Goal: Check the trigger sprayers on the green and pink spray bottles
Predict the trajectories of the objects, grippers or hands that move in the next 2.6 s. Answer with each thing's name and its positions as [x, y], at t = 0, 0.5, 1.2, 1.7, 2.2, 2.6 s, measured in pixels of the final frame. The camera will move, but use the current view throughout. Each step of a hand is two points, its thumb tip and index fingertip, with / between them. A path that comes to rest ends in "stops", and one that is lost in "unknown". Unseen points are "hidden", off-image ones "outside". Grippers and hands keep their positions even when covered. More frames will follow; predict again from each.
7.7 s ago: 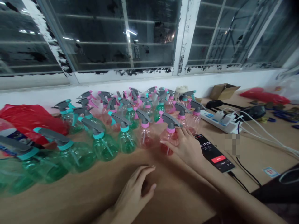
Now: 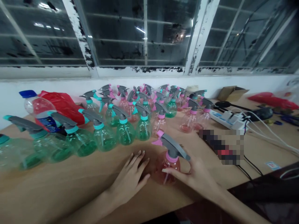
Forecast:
pink spray bottle with grey trigger: [169, 165] [181, 128] [176, 119] stops
pink spray bottle with grey trigger: [191, 118] [191, 118] [191, 118] [189, 117] [194, 127] [182, 158]
left hand: [149, 175]/[149, 160] [160, 176]/[163, 161] [169, 166]/[172, 152] [180, 164]/[184, 152] [185, 153]/[184, 142] [184, 173]/[177, 146]
right hand: [166, 170]/[172, 161] [180, 127]/[183, 121] [179, 119]/[182, 112] [191, 114]/[195, 110] [193, 123]/[200, 120] [181, 161]/[190, 152]

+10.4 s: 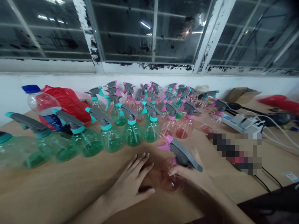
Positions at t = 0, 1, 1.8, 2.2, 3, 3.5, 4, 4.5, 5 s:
pink spray bottle with grey trigger: [176, 170] [205, 123] [202, 121] stops
pink spray bottle with grey trigger: [215, 119] [215, 119] [215, 119] [221, 124] [235, 137] [174, 169] [166, 172] [170, 164] [173, 156]
left hand: [153, 190]/[154, 165] [181, 174]/[187, 160] [180, 174]/[188, 160] [180, 174]/[188, 160] [180, 175]/[190, 160] [170, 194]/[162, 155] [162, 193]/[160, 161] [150, 182]/[152, 158] [149, 178]/[151, 160]
right hand: [163, 169]/[162, 150] [208, 117]/[207, 116] [224, 117]/[223, 115] unknown

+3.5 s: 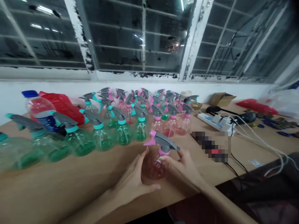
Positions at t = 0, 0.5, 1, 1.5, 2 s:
pink spray bottle with grey trigger: [158, 162] [151, 165] [154, 157] [156, 149] [157, 149]
left hand: [154, 184]/[147, 150] [147, 183]/[146, 156] [138, 176]/[140, 155] [138, 173]/[139, 157] [138, 173]/[139, 157]
right hand: [161, 157]/[160, 150] [145, 162]/[143, 148] unknown

